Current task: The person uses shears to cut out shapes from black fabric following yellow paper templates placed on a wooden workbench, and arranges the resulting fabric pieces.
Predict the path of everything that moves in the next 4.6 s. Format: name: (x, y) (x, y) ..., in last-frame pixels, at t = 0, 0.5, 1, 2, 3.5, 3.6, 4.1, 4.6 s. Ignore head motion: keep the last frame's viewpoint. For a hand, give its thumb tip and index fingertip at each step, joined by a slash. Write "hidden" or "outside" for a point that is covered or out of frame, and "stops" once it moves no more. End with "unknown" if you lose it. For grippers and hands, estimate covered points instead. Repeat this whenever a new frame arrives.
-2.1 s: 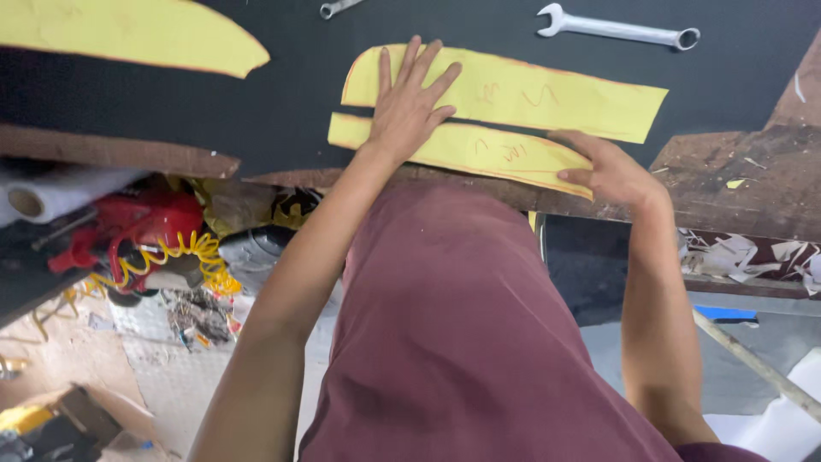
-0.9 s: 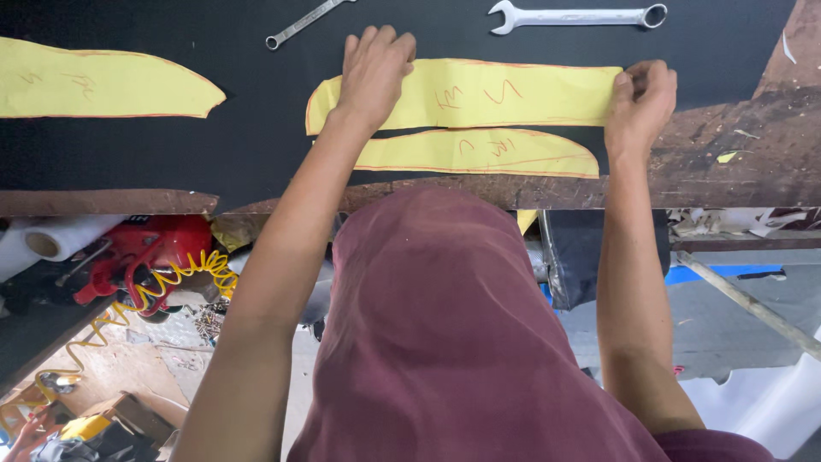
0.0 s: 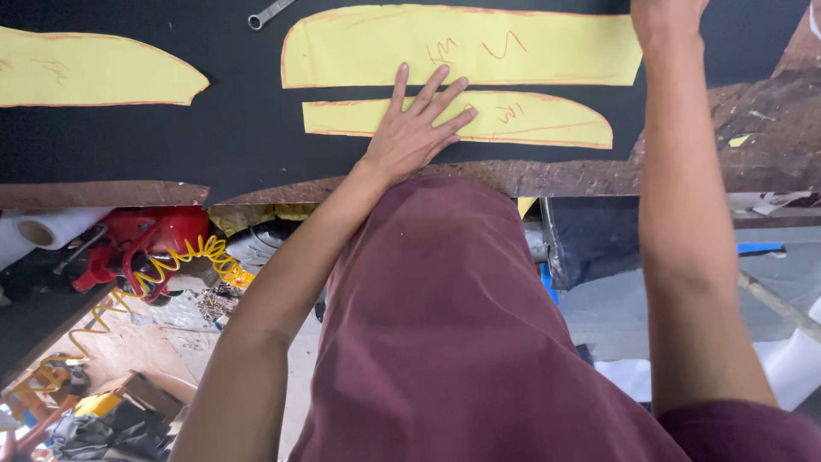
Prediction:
short wide yellow paper template: (462, 46) (472, 35) (466, 49) (457, 3) stops
short narrow yellow paper template: (477, 118) (473, 113) (473, 113) (442, 135) (399, 101) stops
long narrow yellow paper template: hidden hidden hidden hidden outside outside (268, 69) (135, 150)
left hand: (456, 143)/(474, 111) (432, 45)/(445, 6) (430, 39)/outside (318, 155)/(311, 125) (212, 212)/(190, 200) (219, 169)/(208, 149) (167, 54)/(159, 34) outside

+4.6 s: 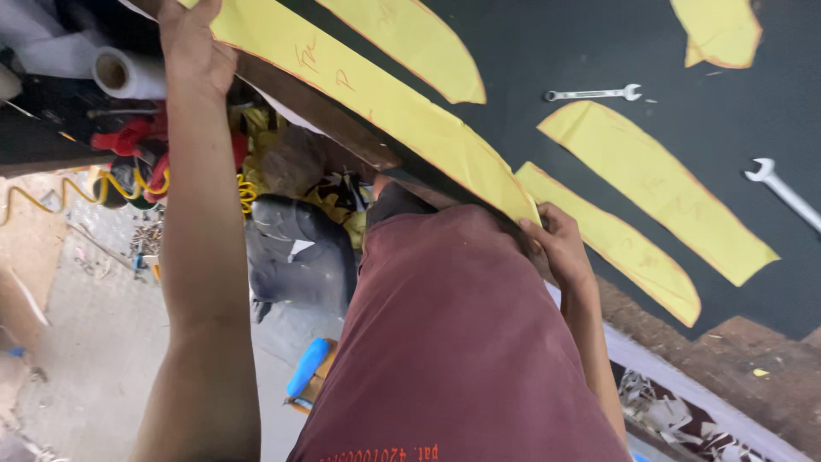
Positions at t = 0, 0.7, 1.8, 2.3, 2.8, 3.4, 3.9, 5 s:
long narrow yellow paper template: (366, 92) (355, 56) (354, 38) (355, 63) (355, 63) (342, 62) (357, 65) (360, 70)
long wide yellow paper template: (410, 36) (410, 36) (410, 36) outside outside (435, 5) stops
left hand: outside outside outside outside outside (254, 30)/outside (258, 24)/outside (257, 17)/outside
right hand: (524, 220)/(528, 222) (501, 182)/(520, 172) (549, 118)/(571, 103) (527, 81)/(551, 67) (549, 73)/(560, 65) (463, 143)/(486, 121) (498, 180)/(519, 173) (518, 177)/(527, 181)

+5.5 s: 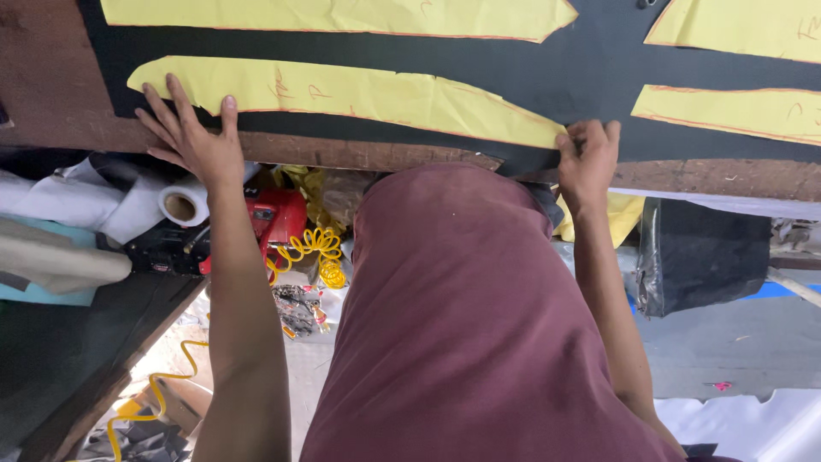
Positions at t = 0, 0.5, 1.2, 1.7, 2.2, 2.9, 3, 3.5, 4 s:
long narrow yellow paper template: (349, 94) (353, 88) (350, 96) (357, 96) (371, 96) (368, 88) (372, 89) (374, 90) (374, 54)
left hand: (234, 103)/(172, 77) (219, 100)/(165, 73) (202, 109)/(141, 92) (338, 121)/(314, 92) (353, 124)/(329, 91) (230, 102)/(167, 77) (230, 104)/(162, 78) (228, 104)/(147, 79) (302, 95)/(249, 67)
right hand: (564, 136)/(576, 131) (572, 124)/(589, 106) (578, 135)/(594, 121) (576, 154)/(586, 131) (576, 152)/(593, 119) (580, 147)/(597, 114) (582, 147)/(599, 114) (577, 147)/(596, 115) (610, 169)/(619, 158)

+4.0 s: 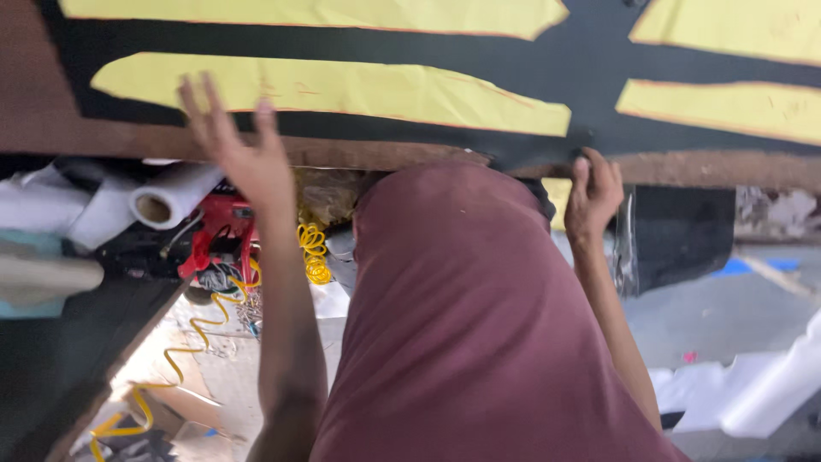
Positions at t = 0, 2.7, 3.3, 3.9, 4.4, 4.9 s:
short wide yellow paper template: (731, 26) (731, 26) outside outside stops
short narrow yellow paper template: (725, 108) (725, 108) (725, 108) (703, 57) (701, 52) (707, 44)
right hand: (579, 162)/(586, 151) outside outside outside outside outside

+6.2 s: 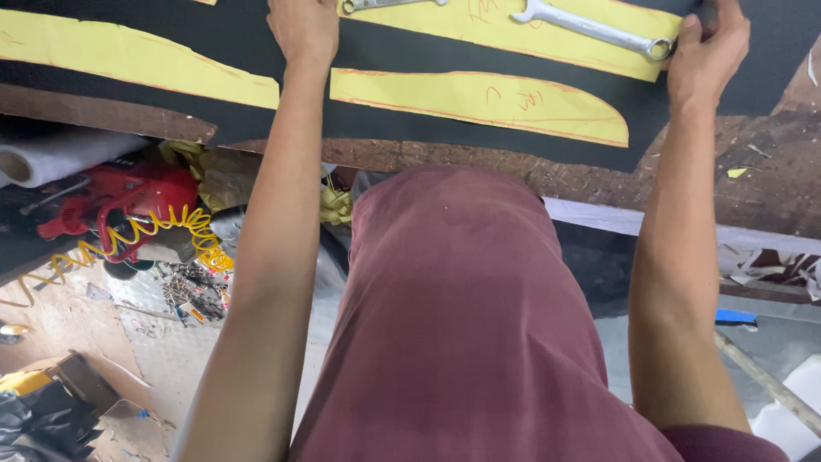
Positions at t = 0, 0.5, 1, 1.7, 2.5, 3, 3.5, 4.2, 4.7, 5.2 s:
short wide yellow paper template: (507, 26) (496, 15) (494, 20) (490, 35) (517, 20) (512, 30) (509, 24) outside stops
short narrow yellow paper template: (481, 100) (481, 100) (481, 100) (481, 100) (481, 100) (481, 100) (481, 100) (516, 94) (518, 105) (522, 61)
small silver wrench: (391, 3) (391, 3) (391, 3) (367, 19) outside stops
right hand: (690, 26)/outside (676, 20)/outside (676, 11)/outside (373, 21)/(374, 14) (663, 85)/(676, 72) (694, 39)/(713, 21) (694, 26)/(716, 5) (643, 114)/(671, 84) (639, 119)/(666, 87) outside

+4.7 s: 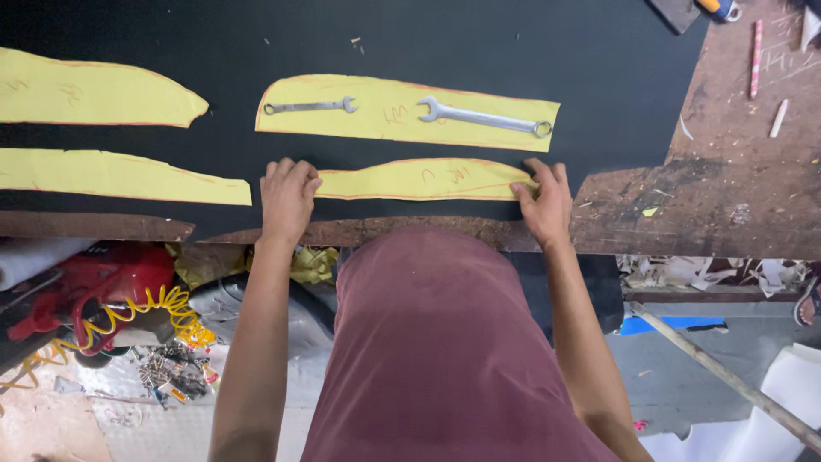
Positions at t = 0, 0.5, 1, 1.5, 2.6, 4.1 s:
short narrow yellow paper template: (426, 180) (424, 144) stops
black fabric piece with pale grey backing: hidden hidden outside outside outside (694, 60)
left hand: (318, 182)/(313, 174) (381, 146)/(376, 125) (388, 165)/(383, 147) (513, 72)/(523, 46) outside (663, 78)/(693, 7)
right hand: (515, 187)/(529, 160) (657, 74)/(668, 62) outside outside outside (697, 122)/(718, 106)

